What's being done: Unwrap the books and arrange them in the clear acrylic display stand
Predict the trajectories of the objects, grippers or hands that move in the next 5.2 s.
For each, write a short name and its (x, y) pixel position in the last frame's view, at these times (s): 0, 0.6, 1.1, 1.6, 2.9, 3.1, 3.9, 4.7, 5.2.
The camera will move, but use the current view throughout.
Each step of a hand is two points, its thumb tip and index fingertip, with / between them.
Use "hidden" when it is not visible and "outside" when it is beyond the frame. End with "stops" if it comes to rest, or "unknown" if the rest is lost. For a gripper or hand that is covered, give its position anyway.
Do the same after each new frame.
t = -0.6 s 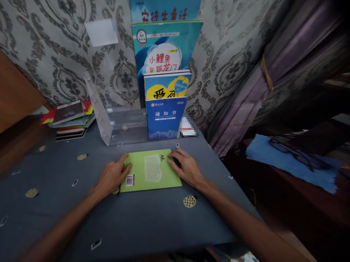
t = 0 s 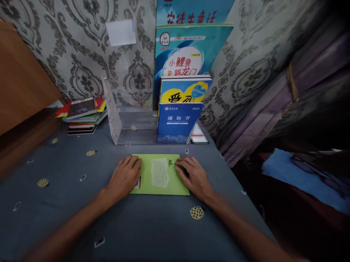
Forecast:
green paperback with a girl on the cover: (158, 174) (158, 173) (159, 174) (158, 174) (142, 178) (141, 177) (152, 177) (150, 176) (149, 176)
left hand: (140, 168)/(143, 162) (154, 171)/(158, 165) (154, 172)/(158, 164) (137, 161)/(135, 162) (159, 167)/(158, 161) (166, 173)/(162, 159) (153, 168)/(155, 158) (150, 160)/(156, 158) (151, 162)/(158, 158)
right hand: (178, 167)/(174, 167) (158, 169)/(149, 159) (174, 165)/(169, 158) (174, 166)/(169, 159) (159, 219)/(145, 200) (161, 201)/(154, 201) (156, 204)/(150, 189) (135, 201)/(137, 185) (179, 197)/(161, 182)

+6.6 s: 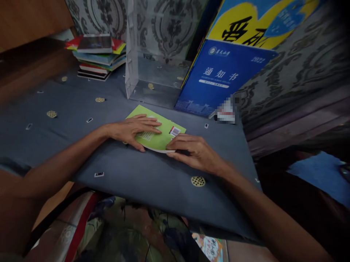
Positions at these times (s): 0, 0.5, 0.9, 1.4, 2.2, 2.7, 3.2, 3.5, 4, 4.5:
green paperback with a girl on the cover: (153, 131) (153, 132) (153, 132) (153, 132) (164, 129) (171, 132) (169, 131) stops
left hand: (146, 153)/(162, 135) (147, 152)/(162, 134) (146, 152)/(163, 133) (146, 152)/(162, 133) (148, 124)/(149, 116) (154, 121)/(153, 114) (148, 120)/(150, 109) (147, 127)/(153, 117) (150, 129)/(155, 121) (149, 133)/(152, 135)
right hand: (167, 154)/(166, 153) (170, 157)/(167, 158) (171, 155)/(165, 159) (169, 162)/(167, 163) (196, 150)/(189, 151) (154, 157)/(152, 151) (150, 155)/(147, 148) (150, 160)/(148, 148) (153, 152)/(152, 153) (149, 155)/(150, 153)

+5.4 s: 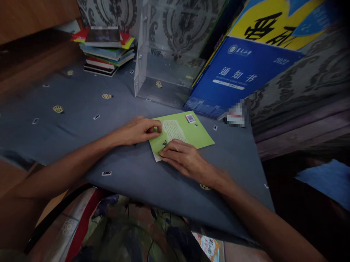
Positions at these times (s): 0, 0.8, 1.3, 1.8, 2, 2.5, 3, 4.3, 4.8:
green paperback with a girl on the cover: (178, 132) (179, 135) (174, 136) (179, 145) (178, 144) (176, 143) (176, 143) (177, 141) (178, 141)
left hand: (157, 134)/(159, 135) (157, 125)/(163, 120) (160, 124)/(164, 120) (171, 131)/(162, 135) (179, 126)/(182, 121) (180, 122)/(186, 115) (180, 122)/(186, 114) (176, 118)/(175, 117) (174, 130)/(182, 122)
right hand: (162, 158)/(160, 160) (164, 154)/(159, 152) (187, 127)/(186, 115) (187, 124)/(177, 117) (187, 124)/(178, 114) (201, 130)/(194, 120) (206, 132)/(206, 129) (186, 168)/(181, 148) (183, 175)/(178, 154)

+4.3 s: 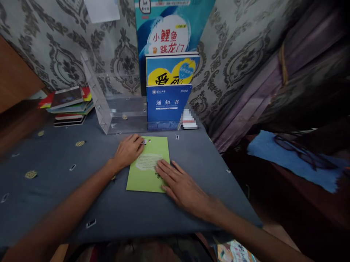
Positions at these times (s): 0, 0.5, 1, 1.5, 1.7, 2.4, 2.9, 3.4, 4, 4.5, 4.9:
green paperback with a girl on the cover: (149, 162) (150, 162) (151, 161) (151, 162) (152, 162) (157, 164) (159, 159) (149, 147) (148, 130) stops
left hand: (143, 143)/(143, 142) (144, 154)/(149, 144) (151, 186)/(157, 164) (125, 163)/(141, 159) (126, 164)/(145, 163) (138, 170)/(153, 175) (147, 159)/(156, 149) (143, 144)/(145, 142) (126, 122)/(135, 126) (129, 127)/(136, 127) (146, 135)/(142, 130)
right hand: (162, 185)/(153, 168) (163, 191)/(153, 174) (165, 191)/(154, 171) (163, 167)/(156, 153) (157, 150)/(152, 140) (157, 148)/(153, 139) (158, 145)/(154, 141) (180, 141)/(160, 141) (165, 130)/(158, 129) (164, 134)/(157, 131) (160, 138)/(158, 130)

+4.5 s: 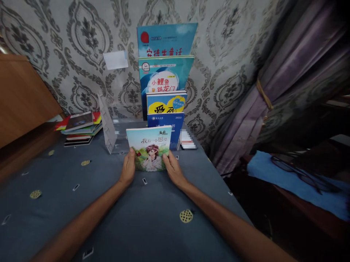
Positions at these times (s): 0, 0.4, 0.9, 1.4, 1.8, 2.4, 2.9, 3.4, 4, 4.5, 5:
left hand: (132, 147)/(138, 148) (147, 155)/(143, 150) (145, 155)/(145, 150) (145, 156)/(144, 149) (144, 158)/(144, 149) (144, 159)/(140, 150) (146, 160)/(142, 147) stops
right hand: (163, 154)/(157, 151) (160, 158)/(158, 151) (160, 158)/(158, 152) (160, 160)/(158, 152) (161, 159)/(159, 153) (162, 160)/(158, 153) (162, 160)/(158, 153) (162, 160)/(159, 153) (161, 159)/(158, 151) (165, 157)/(164, 158) (164, 157)/(163, 156)

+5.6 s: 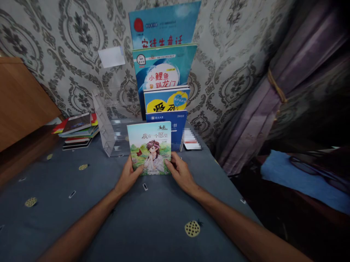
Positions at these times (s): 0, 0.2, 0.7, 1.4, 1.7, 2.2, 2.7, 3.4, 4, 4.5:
green paperback with a girl on the cover: (150, 149) (150, 149) (154, 148) (163, 137) (164, 122) (165, 117) (165, 124) (164, 133) stops
left hand: (146, 163)/(142, 148) (145, 163)/(141, 148) (149, 161)/(145, 147) (159, 151)/(155, 138) (156, 138)/(154, 127) (152, 131)/(148, 132) (154, 136)/(147, 139) (151, 138)/(148, 136) (150, 139)/(148, 139) (150, 140)/(149, 139)
right hand: (165, 160)/(163, 159) (165, 160)/(163, 161) (169, 157)/(166, 155) (179, 147)/(176, 145) (182, 133)/(180, 134) (182, 127)/(181, 130) (181, 134)/(181, 136) (181, 137)/(181, 127) (183, 136)/(179, 129) (184, 136)/(177, 131)

